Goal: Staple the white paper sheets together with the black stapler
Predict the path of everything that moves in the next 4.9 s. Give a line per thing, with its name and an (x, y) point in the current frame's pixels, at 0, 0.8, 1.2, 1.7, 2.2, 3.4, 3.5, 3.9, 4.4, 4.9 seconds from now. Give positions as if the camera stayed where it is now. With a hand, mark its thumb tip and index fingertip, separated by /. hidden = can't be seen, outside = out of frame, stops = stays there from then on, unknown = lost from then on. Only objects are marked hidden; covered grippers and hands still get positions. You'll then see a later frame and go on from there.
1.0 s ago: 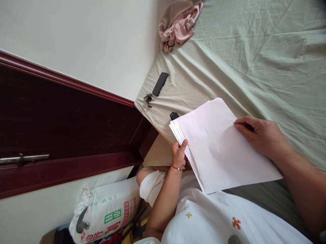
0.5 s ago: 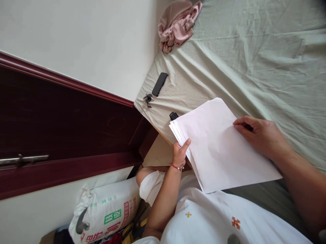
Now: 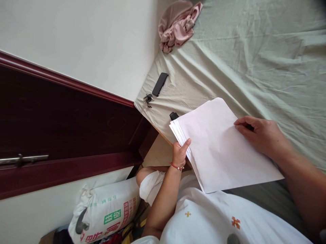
stack of white paper sheets: (219, 146) (197, 136) (190, 130) (206, 116) (210, 143) (212, 145) (214, 135) (212, 122) (205, 128) (216, 148)
left hand: (191, 139)/(190, 135) (175, 137)/(175, 134) (171, 138)/(172, 134) (164, 142)/(165, 136) (172, 150)/(168, 145) (185, 152)/(186, 145) (184, 149)/(184, 143) (174, 143)/(179, 146) (170, 141)/(174, 150) (173, 146)/(173, 156)
right hand: (237, 127)/(235, 127) (231, 128)/(233, 136) (228, 150)/(222, 154) (238, 134)/(232, 133) (240, 142)/(232, 138) (233, 143)/(225, 139) (232, 136)/(229, 135) (231, 133)/(230, 130) (240, 119)/(237, 111) (234, 129)/(230, 126)

